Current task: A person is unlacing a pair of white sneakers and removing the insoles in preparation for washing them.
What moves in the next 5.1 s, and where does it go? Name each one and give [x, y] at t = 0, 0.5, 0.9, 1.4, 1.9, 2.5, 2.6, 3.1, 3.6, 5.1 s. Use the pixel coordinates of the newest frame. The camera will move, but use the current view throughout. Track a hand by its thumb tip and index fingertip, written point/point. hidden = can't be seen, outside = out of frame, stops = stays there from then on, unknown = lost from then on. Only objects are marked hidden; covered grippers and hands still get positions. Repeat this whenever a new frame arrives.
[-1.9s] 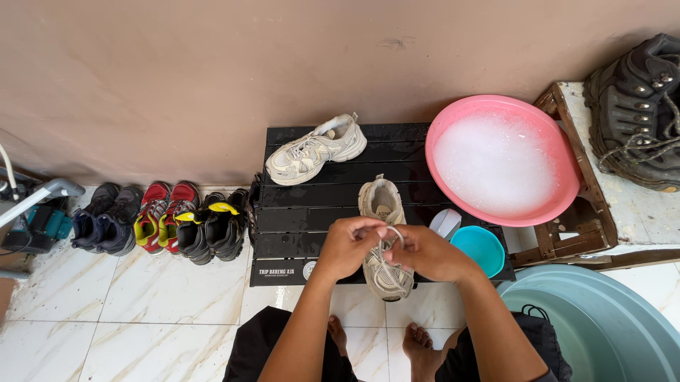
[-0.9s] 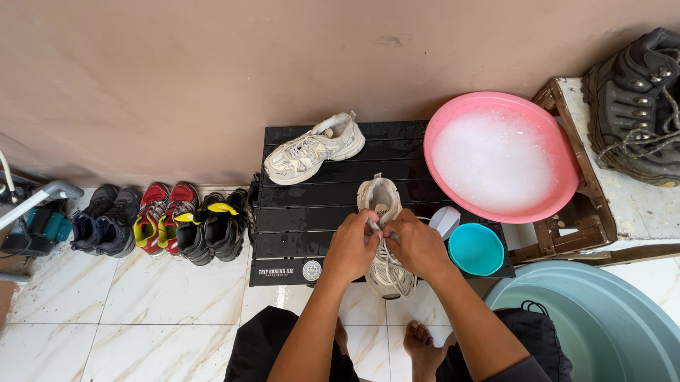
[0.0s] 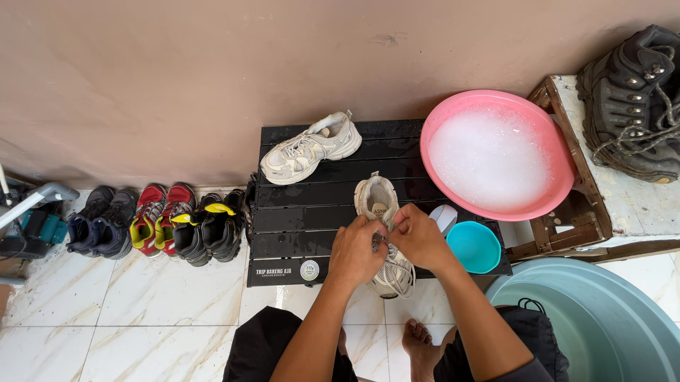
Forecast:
left hand: [384, 245]/[384, 236] [391, 251]/[391, 248] [388, 243]/[389, 253] [386, 255]/[390, 256] [398, 300]/[403, 297] [368, 245]/[375, 243] [369, 250]/[372, 247] [368, 245]/[370, 244] [371, 253]/[381, 244] [377, 276]/[380, 225]
right hand: [395, 235]/[396, 225] [395, 232]/[393, 243] [391, 260]/[392, 266] [395, 255]/[396, 261] [392, 248]/[390, 253] [411, 257]/[408, 267] [416, 254]/[419, 262] [400, 257]/[399, 245] [396, 252]/[392, 252] [379, 250]/[378, 250]

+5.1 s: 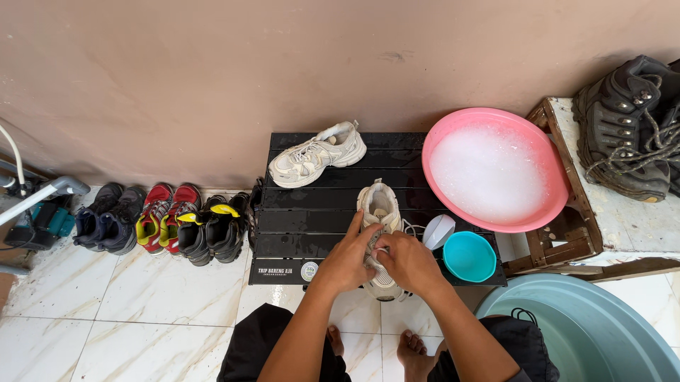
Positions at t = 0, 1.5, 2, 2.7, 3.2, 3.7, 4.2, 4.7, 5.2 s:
white sneaker: [382, 240] [381, 240] [381, 240] [380, 239] [380, 238] [381, 239] [382, 240] [382, 238] [381, 221]
white shoelace: [377, 250] [383, 277] [383, 261] [377, 244] [379, 248] [380, 251] [383, 252] [382, 257] [379, 238]
left hand: [375, 278]/[381, 229] [379, 295]/[382, 292] [379, 267]/[380, 270] [362, 240]/[366, 237] [370, 249]/[370, 221] [374, 260]/[370, 211] [381, 258]/[381, 253] [377, 289]/[368, 241] [380, 271]/[378, 220]
right hand: [378, 253]/[377, 253] [378, 259]/[379, 269] [375, 307]/[377, 308] [392, 240]/[389, 227] [391, 252]/[389, 251] [397, 242]/[395, 243] [395, 252]/[392, 248] [390, 250]/[395, 266] [388, 234]/[389, 243]

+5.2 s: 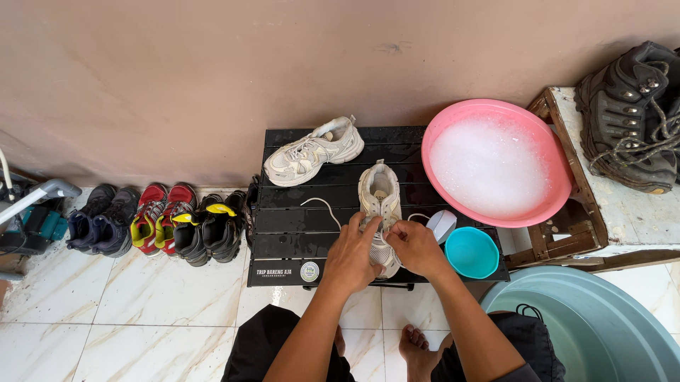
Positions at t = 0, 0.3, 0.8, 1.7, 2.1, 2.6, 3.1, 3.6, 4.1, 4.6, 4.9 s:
white shoelace: [379, 238] [380, 241] [382, 244] [387, 245] [389, 255] [384, 247] [385, 252] [372, 231] stops
left hand: [381, 273]/[378, 220] [379, 244]/[384, 241] [385, 253]/[388, 250] [391, 253]/[396, 252] [390, 263]/[395, 265] [399, 290]/[403, 289] [373, 253]/[376, 249] [351, 224]/[332, 191] [368, 239]/[376, 223] [379, 247]/[379, 242] [382, 244]/[380, 243]
right hand: [388, 234]/[389, 242] [391, 246]/[391, 252] [405, 248]/[395, 249] [404, 250]/[400, 258] [399, 259]/[398, 267] [399, 237]/[398, 250] [398, 278]/[397, 281] [394, 245]/[384, 232] [387, 245]/[385, 238] [403, 236]/[398, 225] [397, 240]/[393, 231]

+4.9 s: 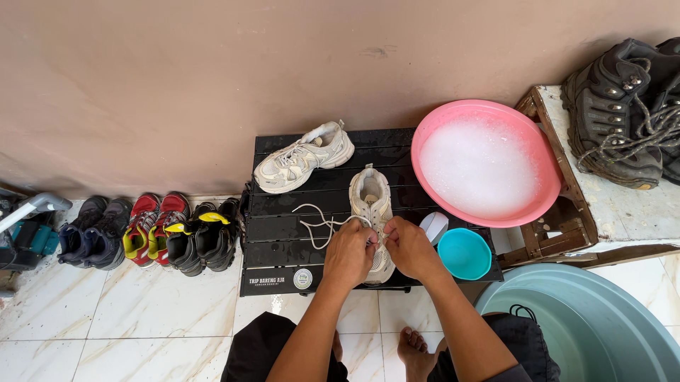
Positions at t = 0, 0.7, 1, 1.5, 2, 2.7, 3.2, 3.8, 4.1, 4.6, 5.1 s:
white shoelace: [365, 233] [371, 239] [369, 238] [374, 240] [373, 241] [367, 240] [372, 245] [372, 247] [371, 247] [375, 248] [373, 243]
left hand: [374, 247]/[373, 246] [369, 253]/[370, 250] [369, 248]/[370, 248] [380, 248]/[376, 244] [372, 258]/[373, 256] [381, 266]/[383, 266] [381, 257]/[384, 261] [379, 255]/[385, 261] [383, 297]/[386, 294] [366, 246]/[371, 232] [364, 246]/[371, 241]
right hand: [390, 242]/[385, 234] [380, 240]/[386, 248] [382, 244]/[385, 254] [396, 243]/[388, 237] [385, 249]/[378, 235] [397, 243]/[389, 248] [385, 283]/[384, 285] [385, 285]/[387, 293] [394, 258]/[395, 270] [389, 282]/[387, 291] [382, 255]/[378, 235]

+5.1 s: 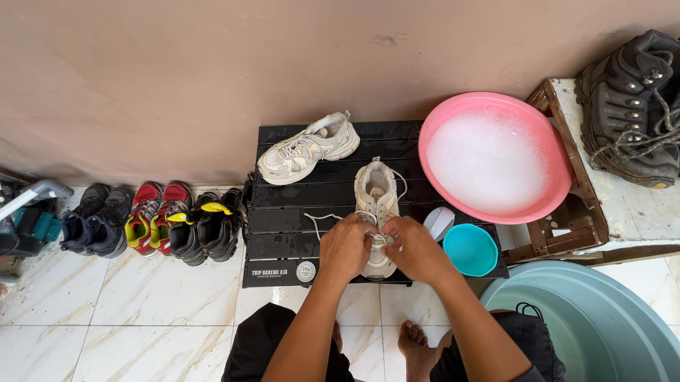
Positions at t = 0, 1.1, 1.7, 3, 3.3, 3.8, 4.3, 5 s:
left hand: [368, 241]/[375, 236] [368, 253]/[370, 221] [373, 256]/[369, 220] [372, 242]/[373, 249] [373, 251]/[374, 257] [374, 252]/[373, 253] [362, 276]/[366, 271] [345, 219]/[347, 202]
right hand: [386, 250]/[383, 229] [377, 243]/[378, 239] [376, 240]/[374, 239] [375, 268]/[373, 270] [373, 237]/[371, 254] [377, 286]/[376, 289] [378, 265]/[379, 269] [390, 230]/[386, 195]

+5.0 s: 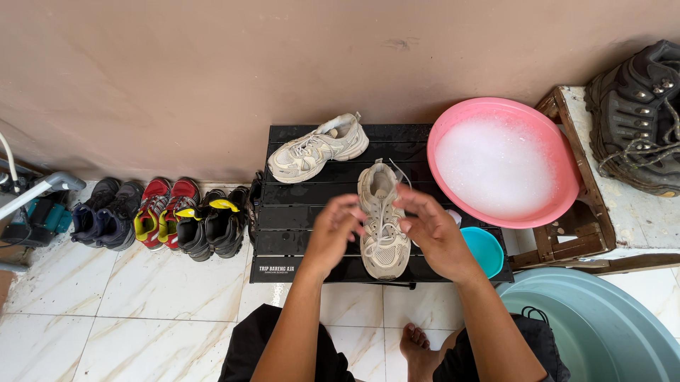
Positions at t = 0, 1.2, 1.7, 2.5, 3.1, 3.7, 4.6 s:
white shoelace: [384, 225] [391, 236] [388, 249] [391, 246] [394, 248] [393, 246] [394, 253]
left hand: [356, 215]/[358, 200] [385, 272]/[389, 277] [376, 252]/[374, 245] [383, 252]/[373, 238] [397, 264]/[396, 271] [390, 271]/[392, 272] [397, 260]/[397, 264]
right hand: [399, 227]/[397, 193] [397, 255]/[395, 229] [394, 249]/[397, 251] [400, 257]/[403, 266] [400, 281]/[400, 286] [404, 274]/[404, 281] [403, 284]/[400, 291]

